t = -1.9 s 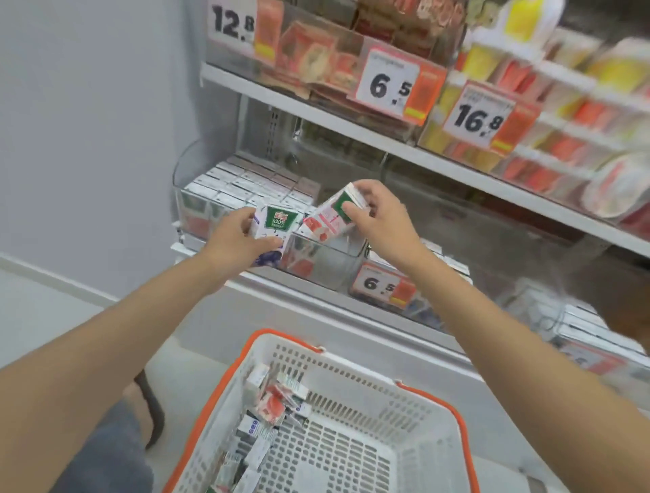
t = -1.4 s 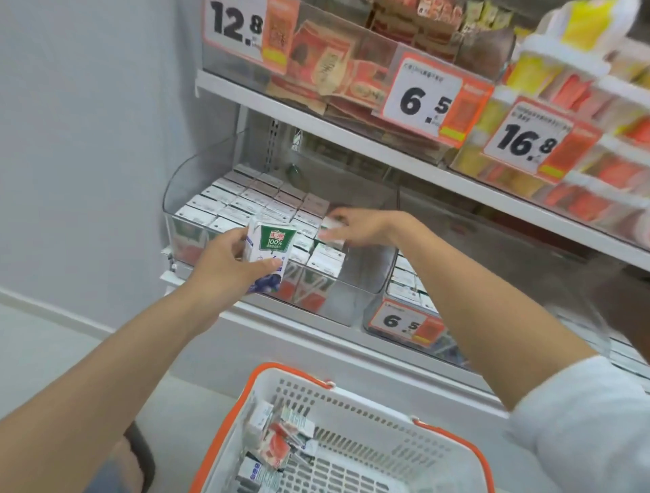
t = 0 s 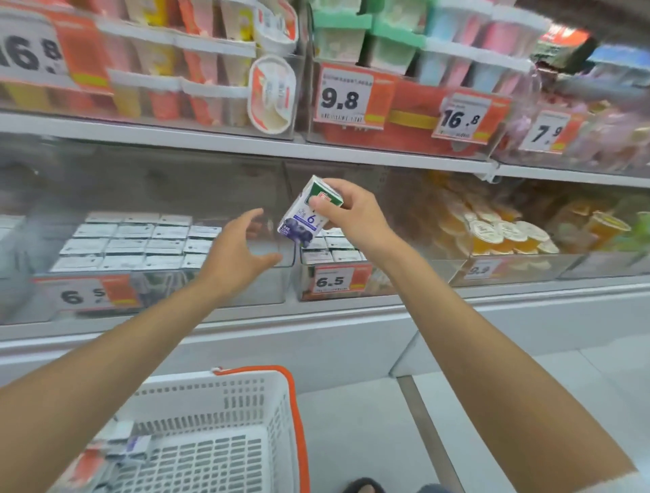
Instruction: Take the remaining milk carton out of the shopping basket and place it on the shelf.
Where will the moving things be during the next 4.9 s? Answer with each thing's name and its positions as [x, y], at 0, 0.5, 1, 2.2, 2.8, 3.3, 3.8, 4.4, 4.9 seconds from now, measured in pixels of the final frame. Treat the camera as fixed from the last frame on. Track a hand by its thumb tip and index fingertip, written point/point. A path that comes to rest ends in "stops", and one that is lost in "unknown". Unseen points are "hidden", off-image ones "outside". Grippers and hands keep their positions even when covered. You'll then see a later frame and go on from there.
grape juice carton: [310, 210] [206, 224] stops
peach juice carton: [33, 455] [33, 455] [33, 455] outside outside outside [56, 196] [43, 218] [44, 219]
peach juice carton: [85, 470] [85, 470] [85, 470] [41, 468] outside outside [11, 182] outside outside
left hand: [282, 256]/[262, 212] [165, 253]/[156, 240] [69, 360]/[66, 346] outside outside outside outside outside outside
right hand: [314, 204]/[313, 189] [197, 215]/[206, 215] [105, 323]/[111, 311] [7, 474]/[41, 429] outside outside outside/[37, 148] outside/[17, 195] outside/[27, 202]

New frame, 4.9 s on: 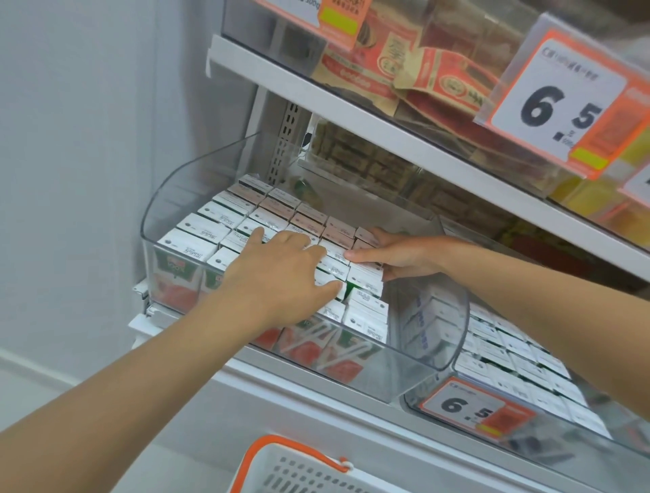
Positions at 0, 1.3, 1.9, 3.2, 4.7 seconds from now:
peach juice carton: [367, 264] [400, 276] hidden hidden hidden
peach juice carton: [370, 242] [408, 263] hidden hidden hidden
grape juice carton: outside outside outside outside [584, 413]
grape juice carton: outside outside outside outside [624, 413]
left hand: [341, 279]/[327, 244] [332, 364]/[324, 347] outside outside [535, 422]/[537, 357]
right hand: [345, 263]/[349, 238] [384, 346]/[383, 305] outside outside [618, 438]/[563, 380]

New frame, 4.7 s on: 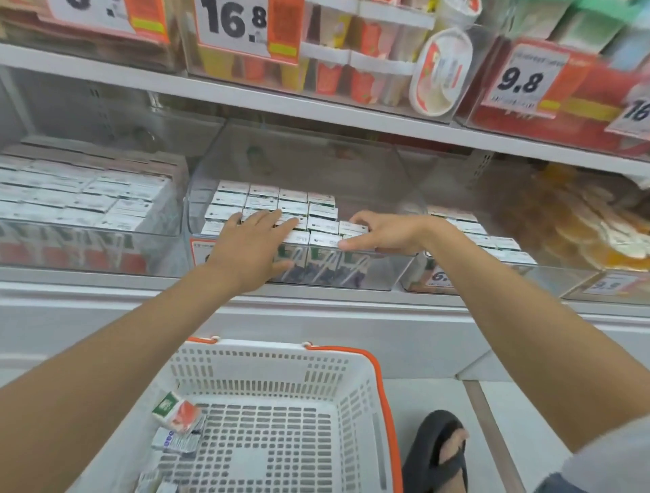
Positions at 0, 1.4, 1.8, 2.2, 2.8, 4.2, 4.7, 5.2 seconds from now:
orange-print juice carton: hidden outside [174, 460] [154, 441] [173, 425] [531, 207] [482, 232] [486, 229]
orange-print juice carton: outside outside outside outside [203, 424] [550, 199] [485, 221] [490, 217]
left hand: [294, 257]/[296, 211] [122, 449]/[127, 431] [150, 470]/[159, 428] [158, 450]/[167, 426] [197, 429]/[197, 406] [469, 275]/[460, 222] [466, 275]/[451, 238] [462, 268]/[454, 233]
right hand: [337, 246]/[345, 224] outside/[155, 484] [182, 460]/[181, 451] outside/[184, 474] [199, 403]/[207, 407] [544, 188]/[552, 181] [472, 224]/[476, 214] [471, 226]/[482, 204]

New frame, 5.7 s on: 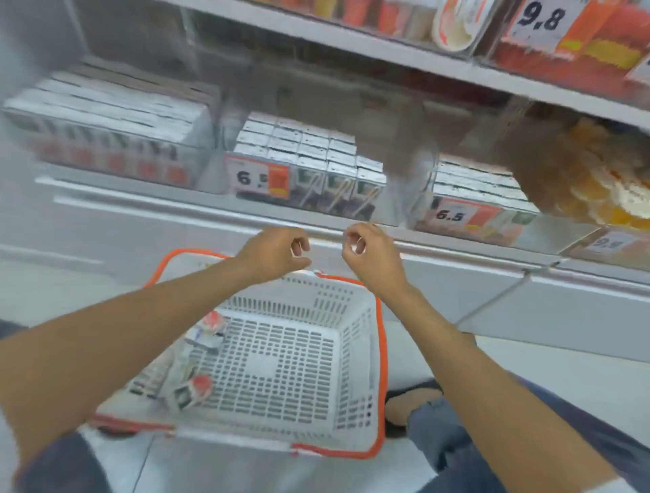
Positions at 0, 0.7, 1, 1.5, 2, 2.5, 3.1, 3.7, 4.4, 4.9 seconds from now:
peach juice carton: [190, 392] [183, 392] [195, 325] [154, 298] [215, 282] [352, 176] [204, 119] [190, 120] [201, 155] [202, 161]
peach juice carton: [208, 321] [208, 321] [208, 321] [202, 315] [249, 280] [365, 178] [231, 116] [204, 106] [208, 134] [207, 132]
left hand: [309, 263]/[305, 254] [152, 335]/[153, 326] [178, 333]/[176, 312] [166, 299]/[165, 292] [235, 282]/[238, 277] [354, 219]/[342, 131] [221, 162]/[213, 104] [152, 183]/[143, 118] [153, 187]/[142, 123] [161, 243]/[161, 220]
right hand: [349, 246]/[346, 237] [165, 404]/[196, 375] [198, 319]/[204, 335] [193, 325]/[204, 321] [245, 288]/[257, 268] [347, 192]/[358, 154] [211, 128]/[214, 100] [191, 132]/[206, 100] [186, 164]/[210, 132] [183, 209]/[183, 206]

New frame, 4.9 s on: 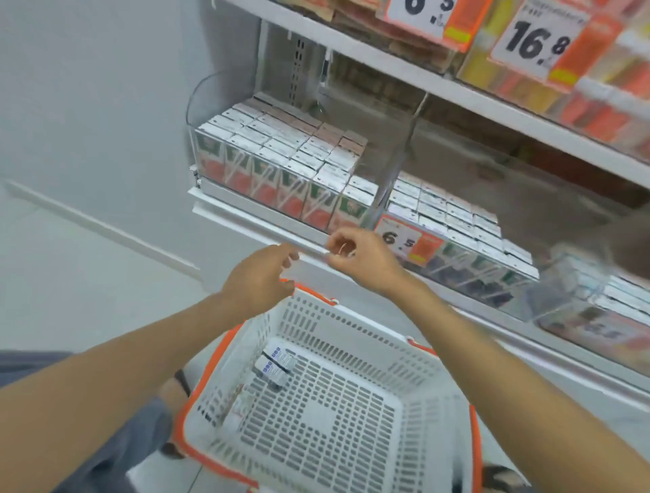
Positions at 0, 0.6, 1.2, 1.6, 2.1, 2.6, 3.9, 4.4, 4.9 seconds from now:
pair of grape juice cartons: [275, 365] [270, 363] [341, 326] [490, 301] [564, 220] [511, 233] hidden hidden [517, 233]
orange-print juice carton: [240, 409] [240, 409] [240, 409] [240, 409] hidden hidden [241, 403] [307, 372] [520, 347]
left hand: [293, 282]/[297, 258] [251, 344]/[254, 325] [355, 362]/[350, 331] [474, 347]/[485, 277] [462, 278]/[467, 210] [455, 267]/[462, 210] [247, 390]/[246, 324] [275, 342]/[278, 313] [504, 356]/[494, 312]
right hand: [327, 256]/[330, 254] [260, 388]/[285, 347] [347, 353]/[338, 325] [486, 331]/[497, 242] [546, 227]/[582, 212] [484, 228]/[494, 207] [235, 405]/[247, 379] [314, 380]/[314, 365] [518, 350]/[513, 307]

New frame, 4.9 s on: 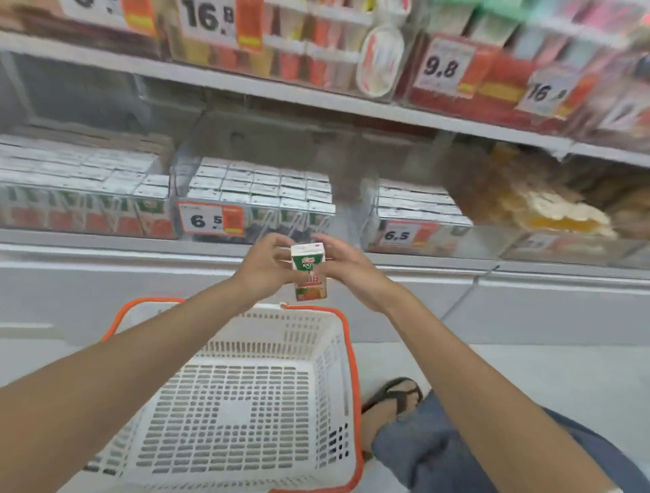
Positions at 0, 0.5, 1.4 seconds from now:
orange-print juice carton: [309, 271] [479, 188] [461, 220]
left hand: [307, 284]/[295, 252] [432, 223]/[429, 188] [419, 236]/[423, 198]
right hand: [315, 275]/[306, 242] [477, 197]/[478, 179] [453, 225]/[462, 197]

